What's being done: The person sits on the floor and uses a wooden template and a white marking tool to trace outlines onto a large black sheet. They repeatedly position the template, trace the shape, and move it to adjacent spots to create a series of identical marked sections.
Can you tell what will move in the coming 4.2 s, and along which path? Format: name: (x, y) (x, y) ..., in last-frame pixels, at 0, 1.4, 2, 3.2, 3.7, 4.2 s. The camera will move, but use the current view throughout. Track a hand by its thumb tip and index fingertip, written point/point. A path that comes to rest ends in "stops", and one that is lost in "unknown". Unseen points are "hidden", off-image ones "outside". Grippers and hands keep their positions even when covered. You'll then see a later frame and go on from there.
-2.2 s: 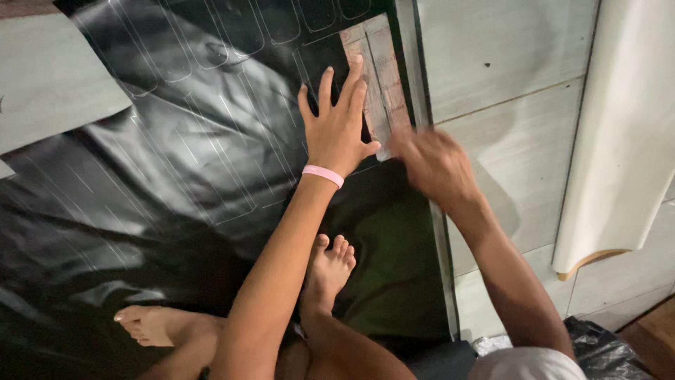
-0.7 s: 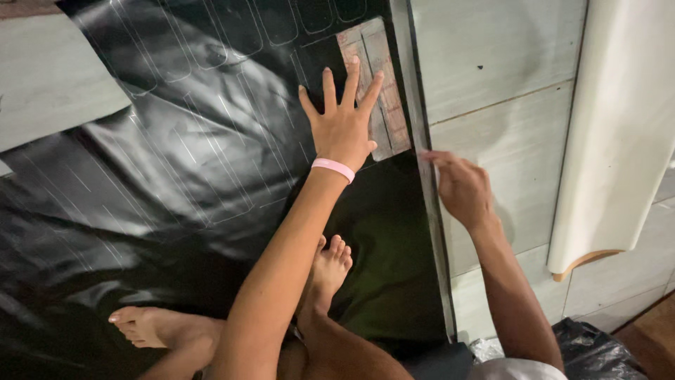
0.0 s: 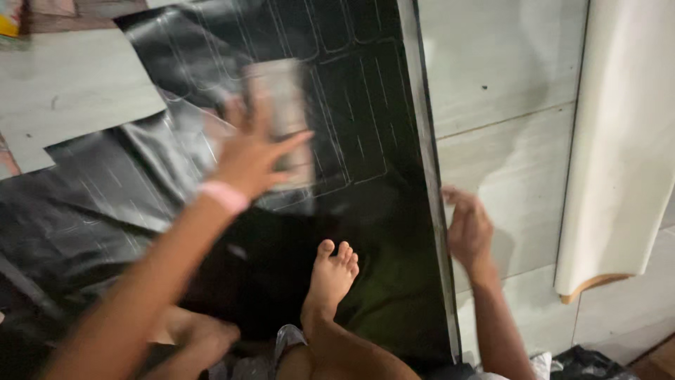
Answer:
wide rectangular template with a center slit: (278, 123) outside outside outside outside outside
left hand: (285, 183)/(306, 130) (111, 199)/(47, 169) outside outside outside outside
right hand: (461, 201)/(452, 201) (334, 245)/(332, 238) (307, 209)/(313, 201) outside outside unknown

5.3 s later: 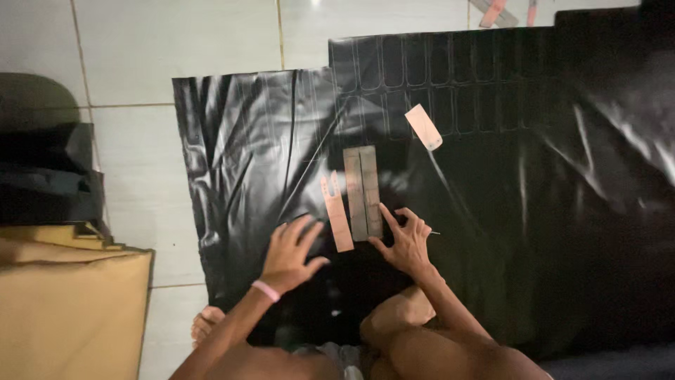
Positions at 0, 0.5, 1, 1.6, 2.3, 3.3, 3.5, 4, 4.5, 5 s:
wide rectangular template with a center slit: (363, 193) (361, 196) (363, 199) (366, 195) (400, 225) stops
narrow pink template with a forked end: (336, 212) (335, 208) (337, 207) (341, 202) (340, 204) (298, 217) (299, 226) (291, 236) (285, 237) (279, 237)
thin white marking tool: (433, 232) (430, 232) (433, 237) (436, 236) (435, 235) hidden hidden (352, 249) stops
left hand: (328, 259)/(317, 218) (338, 253)/(342, 213) (340, 250)/(343, 210) (341, 247)/(345, 205) (313, 255)/(321, 218) (300, 266)/(304, 237) (282, 258)/(273, 221) (277, 269)/(268, 223) (279, 272)/(273, 222) (279, 274)/(268, 224)
right hand: (372, 242)/(382, 209) (372, 241)/(383, 208) (373, 244)/(383, 212) (375, 241)/(386, 209) (389, 233)/(400, 211) (387, 302)/(393, 294) (332, 301)/(339, 284) (296, 269)/(301, 225) (297, 271)/(297, 230) (288, 271)/(293, 230)

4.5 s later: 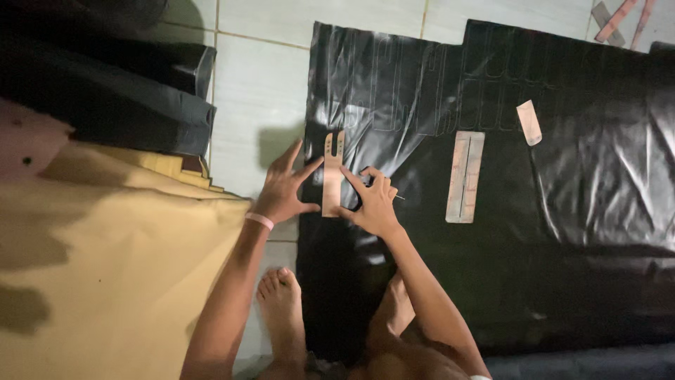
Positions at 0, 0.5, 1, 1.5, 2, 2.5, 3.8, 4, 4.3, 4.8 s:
narrow pink template with a forked end: (332, 175) (327, 175) (326, 173) (324, 170) (325, 155) (318, 162) (319, 171) stops
thin white marking tool: (399, 196) (395, 196) (392, 192) (389, 192) (388, 196) hidden (328, 131) (327, 130) (329, 132) (316, 218)
left hand: (318, 212)/(322, 157) (319, 213)/(319, 158) (315, 209)/(315, 157) (315, 208)/(314, 156) (319, 203)/(325, 167) (316, 204)/(329, 171) (312, 171)/(319, 156) (312, 169)/(320, 149) stops
right hand: (336, 213)/(344, 170) (327, 212)/(339, 170) (327, 211)/(338, 169) (325, 208)/(336, 166) (338, 192)/(356, 156) (313, 206)/(307, 205) (342, 143)/(331, 138) (341, 135)/(334, 129) (344, 142)/(336, 135) (338, 235)/(319, 221)

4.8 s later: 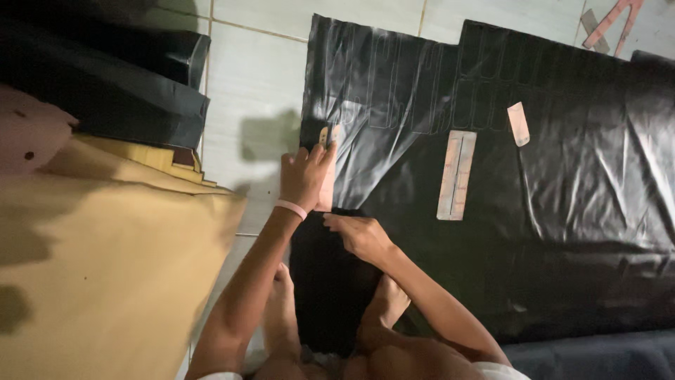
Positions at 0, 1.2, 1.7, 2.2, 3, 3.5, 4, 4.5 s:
narrow pink template with a forked end: (329, 169) (325, 161) (327, 160) (351, 153) (363, 161) (360, 160) stops
thin white marking tool: (326, 215) (337, 128) hidden hidden (427, 185) (425, 182) (422, 181) hidden
left hand: (319, 169)/(332, 143) (319, 174)/(329, 147) (320, 189)/(339, 161) (362, 166)/(349, 156) (352, 196)/(356, 148) (348, 198)/(355, 148) (347, 197)/(353, 148) (354, 195)/(369, 175)
right hand: (348, 233)/(329, 218) (351, 134)/(344, 129) (351, 132)/(341, 123) (439, 183)/(431, 183) (364, 200)/(373, 160) (361, 202)/(370, 161) (359, 201)/(367, 160) (383, 160)/(377, 156)

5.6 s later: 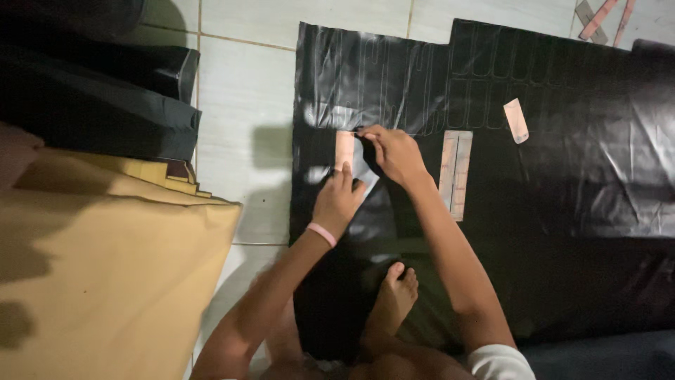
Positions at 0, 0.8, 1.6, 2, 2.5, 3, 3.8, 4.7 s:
narrow pink template with a forked end: (344, 166) (342, 168) (340, 171) (339, 169) (338, 168) (338, 170) (314, 163) (362, 191)
thin white marking tool: (359, 133) (341, 216) (341, 198) (348, 191) (348, 204) (350, 196) (350, 190) hidden
left hand: (357, 191)/(358, 184) (332, 201)/(343, 199) (331, 209)/(342, 184) (331, 209)/(340, 181) (327, 207)/(338, 193) (325, 213)/(341, 188) (326, 206)/(326, 176) (346, 221)/(348, 175)
right hand: (369, 136)/(364, 132) (350, 234)/(342, 224) (349, 209)/(341, 202) (358, 201)/(351, 198) (365, 211)/(358, 208) (364, 202)/(357, 198) (366, 198)/(358, 193) (362, 228)/(373, 190)

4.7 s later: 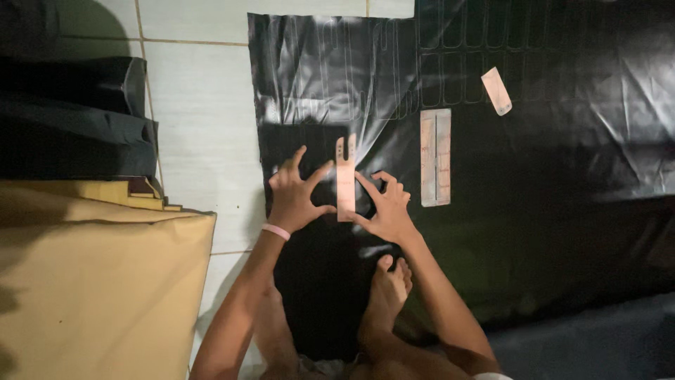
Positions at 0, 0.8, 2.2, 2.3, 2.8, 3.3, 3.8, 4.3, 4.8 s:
narrow pink template with a forked end: (346, 178) (340, 168) (338, 165) (338, 165) (338, 166) (337, 173) (330, 173) (326, 174) (324, 169)
thin white marking tool: hidden hidden hidden hidden hidden (335, 135) (336, 127) (336, 173) (335, 215)
left hand: (333, 211)/(328, 163) (341, 212)/(328, 162) (343, 208)/(348, 197) (342, 209)/(348, 195) (356, 180)/(346, 159) (329, 197)/(331, 160) (325, 202)/(329, 150) (322, 207)/(327, 148) (321, 205)/(325, 144)
right hand: (350, 216)/(357, 176) (341, 212)/(350, 168) (342, 208)/(337, 208) (342, 211)/(337, 213) (353, 153)/(335, 147) (351, 147)/(340, 138) (351, 137)/(338, 128) (352, 171)/(339, 157) (356, 222)/(341, 213)

